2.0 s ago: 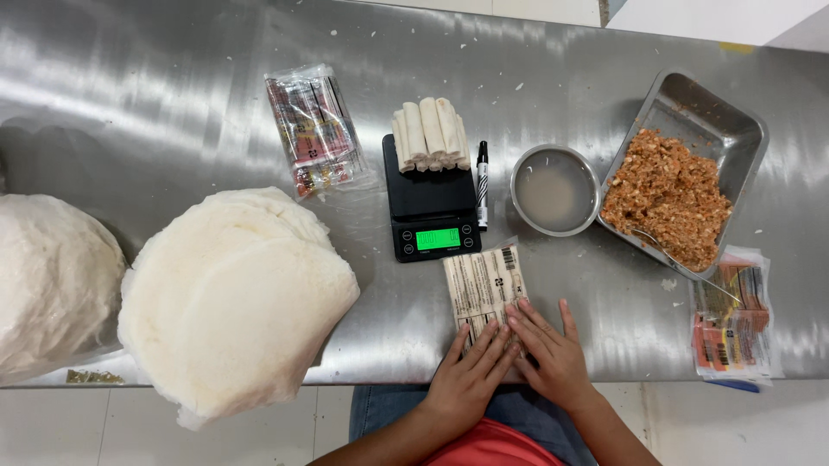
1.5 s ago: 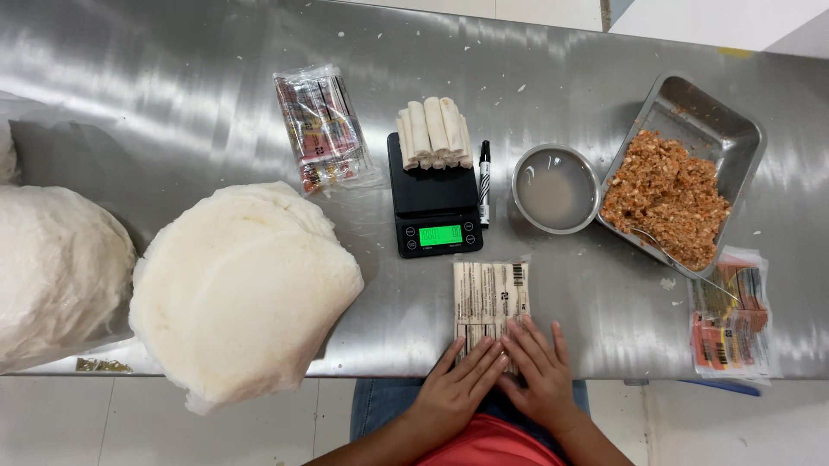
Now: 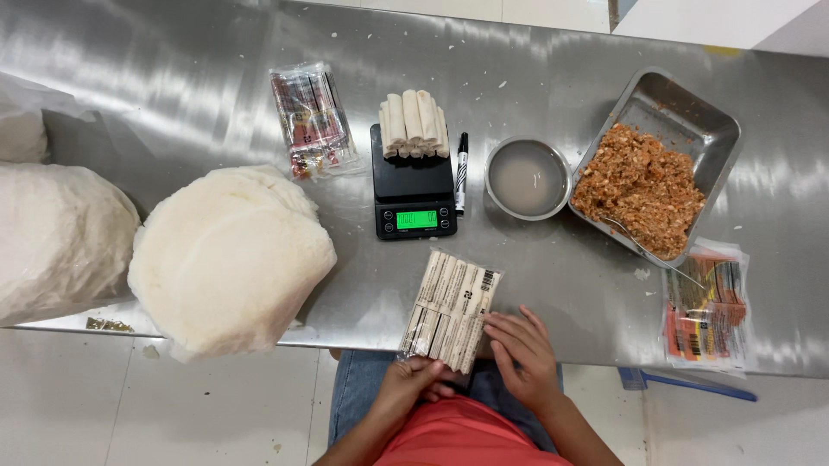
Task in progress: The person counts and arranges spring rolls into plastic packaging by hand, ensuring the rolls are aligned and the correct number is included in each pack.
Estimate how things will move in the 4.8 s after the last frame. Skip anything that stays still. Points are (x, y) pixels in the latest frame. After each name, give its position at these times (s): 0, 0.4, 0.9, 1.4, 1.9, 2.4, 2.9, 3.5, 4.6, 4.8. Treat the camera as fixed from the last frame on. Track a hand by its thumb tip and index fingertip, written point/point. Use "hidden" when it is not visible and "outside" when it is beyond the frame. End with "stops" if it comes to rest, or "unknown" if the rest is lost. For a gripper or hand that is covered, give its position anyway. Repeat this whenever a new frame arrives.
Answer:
filled pack of spring rolls: (451, 313) (454, 335) (546, 32) (525, 63) (553, 64) stops
printed clear plastic bag: hidden hidden hidden hidden hidden (724, 289) (707, 293) (708, 293) (454, 318) (458, 324)
left hand: (439, 365)/(448, 371) (455, 329)/(452, 352) (560, 48)/(566, 53) (529, 107)/(539, 111) (560, 109)/(569, 111) (531, 160)/(540, 168) (462, 305)/(469, 309) (462, 302)/(470, 304) (457, 314)/(437, 323) (459, 303)/(435, 306)
right hand: (494, 342)/(484, 329) (534, 308)/(526, 301) (532, 302)/(529, 295) (535, 300)/(530, 292) (536, 298)/(530, 290) (663, 300)/(662, 295) (688, 297)/(699, 296) (690, 294)/(704, 290) (479, 309)/(479, 303) (483, 295)/(477, 293)

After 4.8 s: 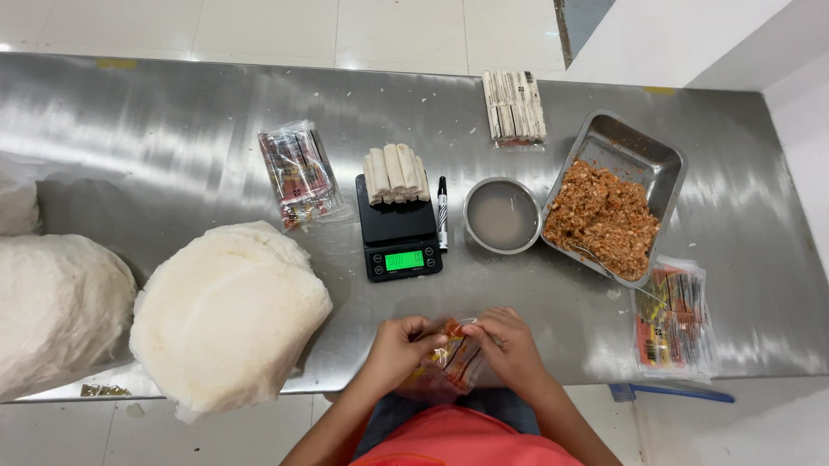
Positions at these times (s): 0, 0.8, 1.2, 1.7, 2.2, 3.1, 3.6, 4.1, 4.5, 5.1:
printed clear plastic bag: (447, 359) (418, 369) (443, 344) (415, 321) stops
pile of spring rolls: (395, 173) (395, 173) (395, 173) (395, 173) (391, 167) (531, 291) (528, 290) (543, 287) stops
left hand: (446, 337)/(425, 342) (467, 417)/(485, 386) (454, 368)/(473, 322) (386, 197)/(367, 178) (393, 162)/(364, 155) (528, 297)/(507, 273) (504, 292)/(489, 262) (520, 296)/(525, 287) (522, 288)/(518, 278) (523, 287)/(522, 279)
right hand: (467, 329)/(461, 328) (456, 413)/(442, 397) (459, 354)/(444, 347) (433, 232)/(436, 187) (406, 200)/(398, 136) (527, 326)/(539, 263) (537, 303)/(557, 275) (543, 299)/(553, 277) (550, 298)/(554, 284) (558, 301)/(552, 288)

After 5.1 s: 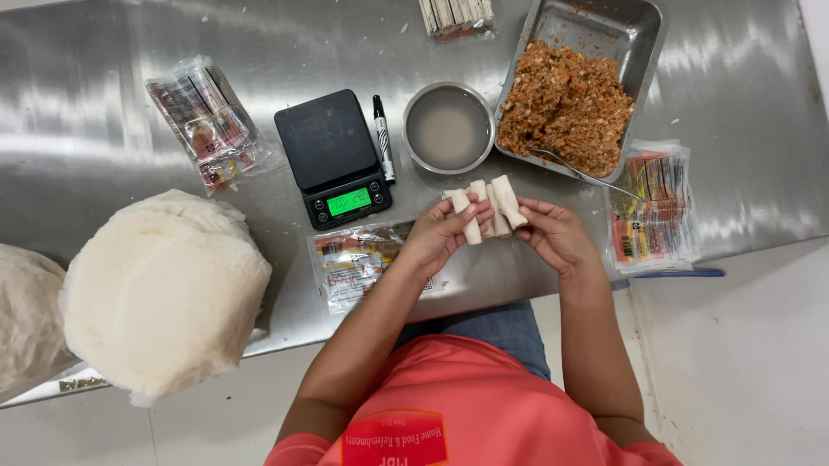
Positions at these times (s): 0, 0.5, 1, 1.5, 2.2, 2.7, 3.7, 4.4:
handful of spring rolls: (466, 217) (469, 219) (477, 219) (481, 223) (469, 227) (467, 227) (433, 238) (429, 245)
left hand: (475, 206)/(477, 196) (479, 208)/(479, 197) (490, 211)/(489, 202) (495, 214)/(493, 203) (478, 230)/(474, 204) (477, 232)/(470, 206) (460, 221)/(458, 212) (461, 229)/(457, 226)
right hand: (520, 212)/(514, 199) (520, 225)/(509, 203) (532, 220)/(519, 200) (538, 239)/(526, 195) (496, 230)/(486, 206) (484, 240)/(491, 210) (477, 232)/(485, 206) (480, 235)/(484, 224)

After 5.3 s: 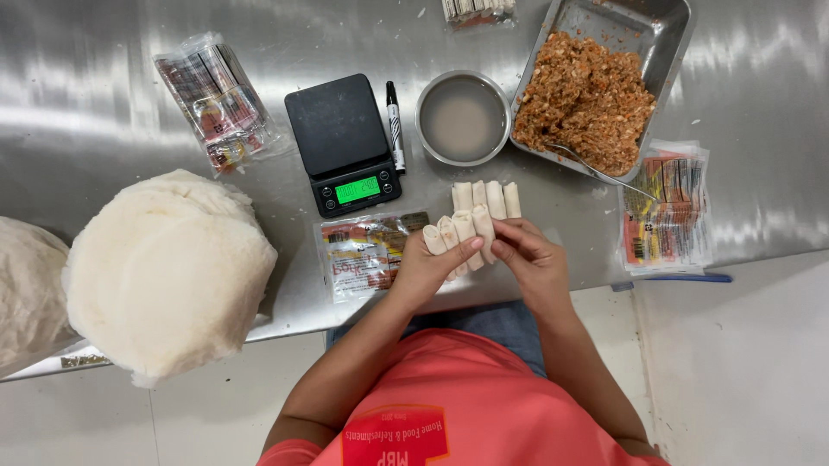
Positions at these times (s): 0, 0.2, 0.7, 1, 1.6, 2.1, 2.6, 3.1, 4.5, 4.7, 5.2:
printed clear plastic bag: (372, 255) (372, 255) (372, 255) (372, 255) (372, 255) (372, 255) (362, 264) (365, 255) (417, 263) (413, 263) (405, 264)
handful of spring rolls: (459, 239) (452, 238) (427, 229) (442, 247) (437, 259) (488, 257) (449, 275) (449, 281) (399, 250) (400, 250) (397, 243)
left hand: (488, 234)/(474, 253) (483, 233)/(469, 244) (446, 217)/(450, 211) (475, 234)/(461, 255) (458, 248)/(454, 266) (459, 275)/(450, 275) (423, 266)/(420, 266) (428, 282)/(425, 271) (378, 277)/(383, 286) (394, 286)/(401, 297) (446, 309)/(445, 320)
right hand: (490, 243)/(492, 221) (483, 252)/(478, 225) (496, 224)/(508, 194) (494, 242)/(497, 214) (463, 273)/(465, 239) (496, 284)/(503, 229) (455, 303)/(468, 245) (452, 318)/(458, 259) (426, 277)/(432, 230) (449, 285)/(448, 258) (430, 312)/(435, 262)

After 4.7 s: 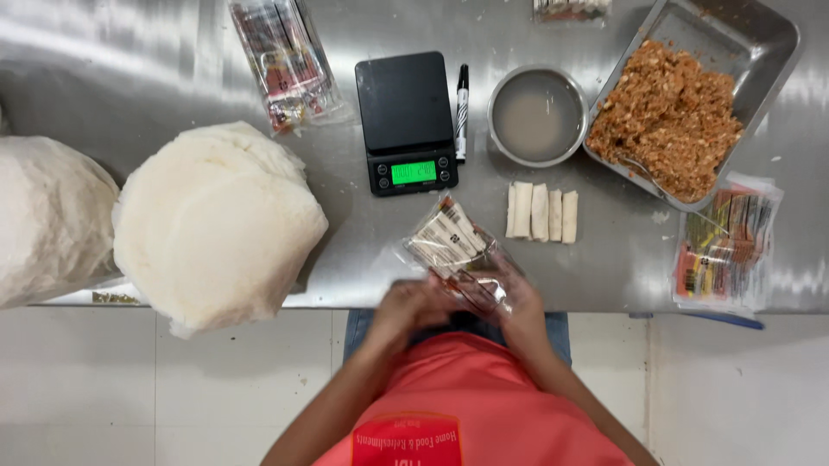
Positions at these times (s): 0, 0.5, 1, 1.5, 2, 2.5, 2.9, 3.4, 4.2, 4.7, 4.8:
printed clear plastic bag: (456, 254) (451, 253) (454, 251) (468, 266) (468, 266) (459, 257) (456, 251) (455, 256) (477, 258) (464, 250) (464, 250)
handful of spring rolls: (447, 238) (448, 231) (443, 220) (443, 223) (443, 226) (446, 232) (449, 225) (446, 231) (457, 223) (447, 234) (447, 234)
single spring roll: hidden hidden hidden hidden (549, 215) (503, 321) (456, 279) (419, 248) hidden hidden hidden
left hand: (435, 274)/(438, 286) (488, 306)/(482, 318) (459, 256)/(475, 231) (496, 216)/(500, 195) (528, 224)/(528, 186) (457, 306)/(451, 326) (468, 294)/(468, 303) (481, 311)/(472, 316) (466, 248)/(468, 227) (549, 225)/(532, 181) (543, 225)/(527, 187)
right hand: (489, 282)/(491, 254) (468, 306)/(479, 256) (466, 285)/(475, 246) (539, 290)/(536, 296) (536, 241)/(556, 218) (521, 328)/(514, 311) (469, 295)/(464, 275) (455, 301)/(444, 272) (569, 279)/(561, 278) (576, 240)/(592, 218) (588, 237)/(599, 219)

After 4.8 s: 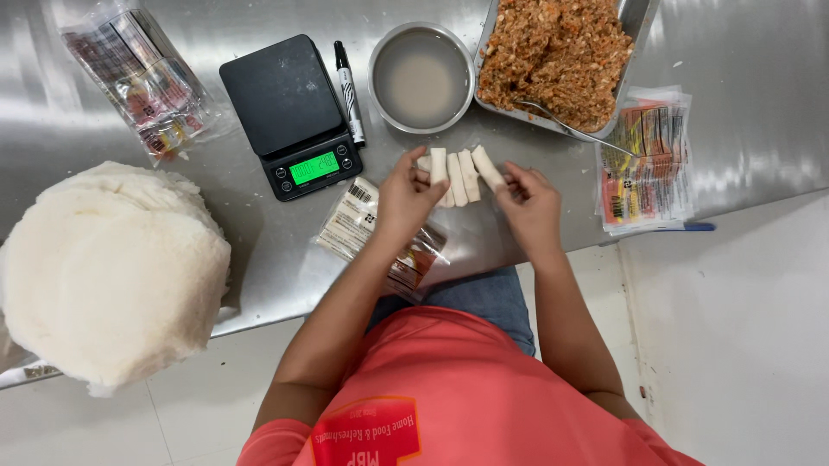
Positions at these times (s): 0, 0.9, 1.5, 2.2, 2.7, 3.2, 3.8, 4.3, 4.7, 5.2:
handful of spring rolls: (439, 168) (423, 219) (400, 227) (402, 233) (403, 231) (410, 243) (405, 243) (398, 247) (418, 236) (445, 272)
left hand: (449, 188)/(428, 152) (438, 235)/(435, 215) (405, 198)/(419, 188) (428, 216)/(427, 193) (423, 212)/(424, 205) (444, 236)/(430, 257) (426, 233)/(427, 220) (419, 236)/(422, 223) (436, 224)/(428, 248) (459, 259)/(458, 281)
right hand: (500, 188)/(506, 167) (432, 253)/(440, 222) (489, 182)/(492, 163) (445, 234)/(442, 212) (473, 204)/(475, 184) (444, 259)/(440, 230) (468, 193)/(468, 168) (473, 185)/(475, 164) (460, 237)/(463, 214) (470, 292)/(477, 247)

